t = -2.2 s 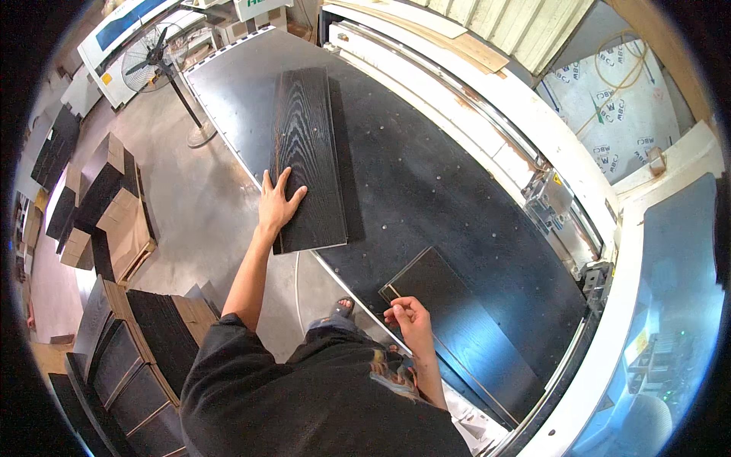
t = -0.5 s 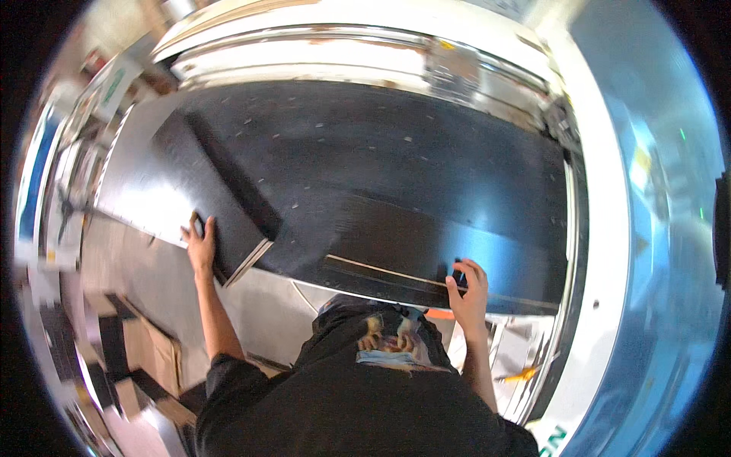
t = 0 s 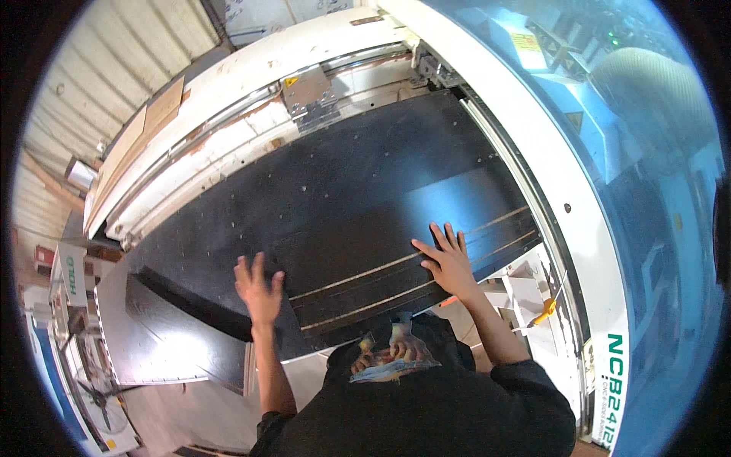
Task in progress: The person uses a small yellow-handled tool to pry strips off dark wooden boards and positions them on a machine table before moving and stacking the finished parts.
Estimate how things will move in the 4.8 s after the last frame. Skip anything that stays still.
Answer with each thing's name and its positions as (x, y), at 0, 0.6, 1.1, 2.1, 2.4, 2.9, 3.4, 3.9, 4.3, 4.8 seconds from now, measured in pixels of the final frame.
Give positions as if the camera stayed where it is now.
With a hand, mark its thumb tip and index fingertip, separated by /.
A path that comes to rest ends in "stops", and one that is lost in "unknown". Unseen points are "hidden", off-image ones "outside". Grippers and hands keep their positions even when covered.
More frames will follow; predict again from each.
dark grooved wooden board: (405, 238) (377, 145) (379, 124) (382, 119) (385, 120) (383, 120) (383, 118) (369, 119) (371, 118) (386, 121)
left hand: (277, 277)/(258, 257) (320, 201)/(298, 177) (317, 177)/(303, 159) (333, 165)/(319, 146) (324, 169)/(298, 152) (332, 166)/(306, 148) stops
right hand: (425, 263)/(415, 243) (404, 153)/(398, 136) (409, 137)/(421, 118) (393, 138)/(425, 115) (396, 138)/(427, 115) (400, 137)/(431, 113) (403, 139)/(433, 114) unknown

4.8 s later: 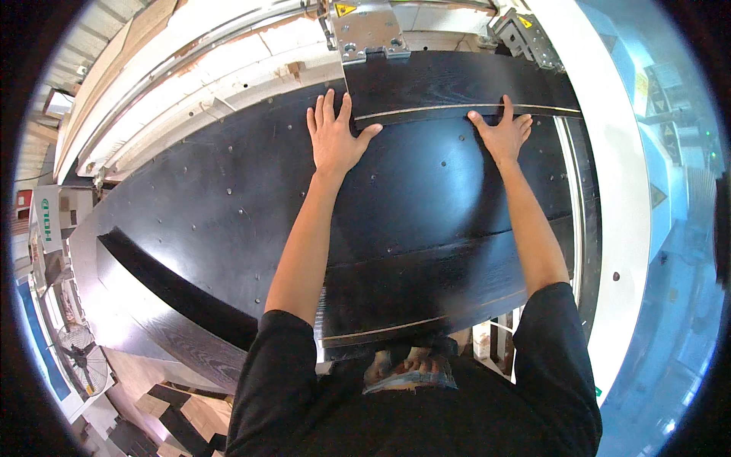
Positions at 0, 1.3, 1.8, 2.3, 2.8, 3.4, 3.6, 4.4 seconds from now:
dark grooved wooden board: (459, 85) (521, 90) (521, 90) (521, 90) (521, 90) (521, 90) (521, 90) hidden
right hand: (468, 114)/(508, 97) (539, 321)/(543, 317) (528, 321)/(536, 312) (533, 321)/(539, 313) stops

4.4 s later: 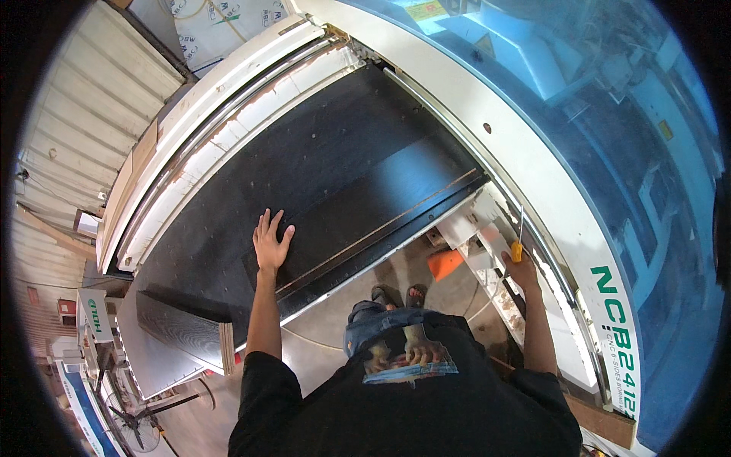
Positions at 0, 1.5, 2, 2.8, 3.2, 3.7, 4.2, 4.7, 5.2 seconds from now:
yellow-handled air blow gun: (516, 251) (516, 251) (517, 252) (528, 260) (459, 263) (419, 284) (467, 306) hidden hidden
right hand: (504, 253)/(514, 251) (502, 253)/(509, 246) (503, 252)/(510, 247) (519, 251)/(519, 239) (446, 270)/(447, 274) (403, 293)/(414, 295) (454, 303)/(456, 310) (468, 284)/(472, 289) (465, 273)/(469, 278)

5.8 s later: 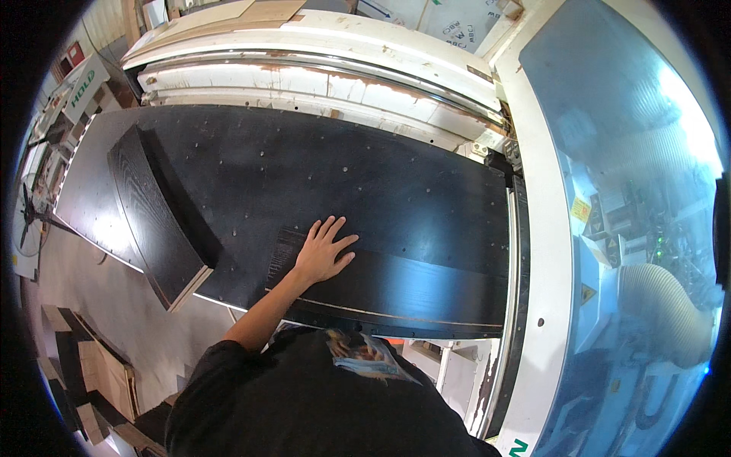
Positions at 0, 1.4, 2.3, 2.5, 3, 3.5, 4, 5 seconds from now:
yellow-handled air blow gun: hidden hidden hidden hidden hidden (405, 375) (453, 396) (468, 340)
right hand: (407, 365)/(404, 369) (391, 369)/(389, 371) (389, 369)/(386, 372) (390, 369)/(387, 372) (391, 369)/(389, 373) (396, 370)/(391, 374) (449, 387)/(445, 384) (460, 332)/(454, 338)

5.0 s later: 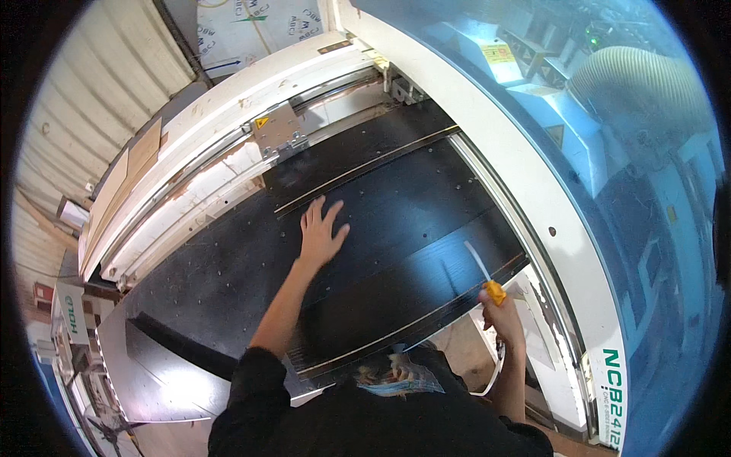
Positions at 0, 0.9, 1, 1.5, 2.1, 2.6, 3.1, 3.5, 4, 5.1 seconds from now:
dark grooved wooden board: (360, 153) (355, 220) (357, 220) (350, 219) (350, 217) (352, 215) (352, 214) (351, 214) (336, 218) (267, 318)
yellow-handled air blow gun: (495, 292) (498, 237) (500, 235) (433, 247) (436, 243) (381, 322) (546, 294) hidden hidden hidden
left hand: (345, 229)/(340, 203) (327, 253)/(315, 227) (325, 255)/(314, 229) (262, 266)/(242, 252) stops
right hand: (481, 292)/(482, 299) (486, 239)/(496, 248) (487, 236)/(497, 246) (421, 255)/(437, 259) (428, 249)/(445, 254) (374, 331)/(396, 324) (537, 289)/(547, 289) (540, 304)/(552, 301) (449, 185)/(459, 168) (402, 243)/(411, 239)

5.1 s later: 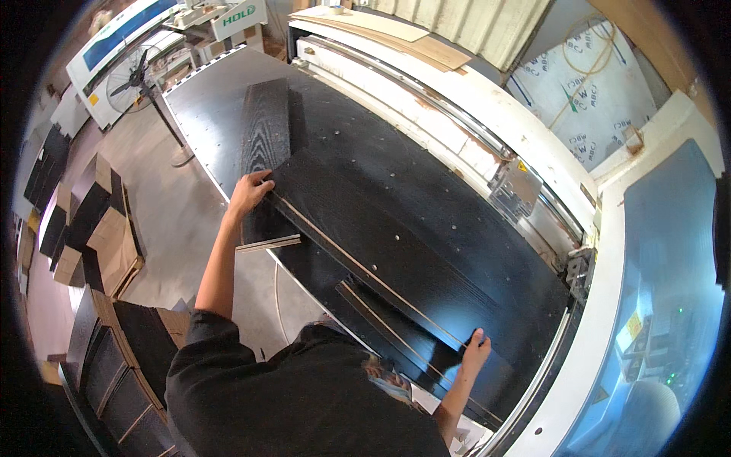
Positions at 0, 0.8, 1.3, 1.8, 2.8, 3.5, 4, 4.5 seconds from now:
dark grooved wooden board: (383, 240) (257, 178) (268, 165) (260, 165) (269, 154) stops
dark grooved wooden board: (405, 343) (405, 343) (405, 343) (430, 337) (503, 259) (516, 261) (523, 265) (524, 264)
left hand: (273, 185)/(270, 171) (253, 201)/(229, 182) (261, 182)/(237, 165) (252, 177)/(232, 165) (450, 235)/(457, 210) (471, 239)/(481, 217) (474, 240)/(485, 219) (478, 241)/(478, 205)
right hand: (479, 329)/(478, 333) (349, 315)/(347, 313) (377, 319)/(375, 318) (413, 372)/(431, 356) (510, 286)/(524, 278) (525, 288)/(546, 299) (520, 285)/(547, 298) (524, 288)/(552, 299)

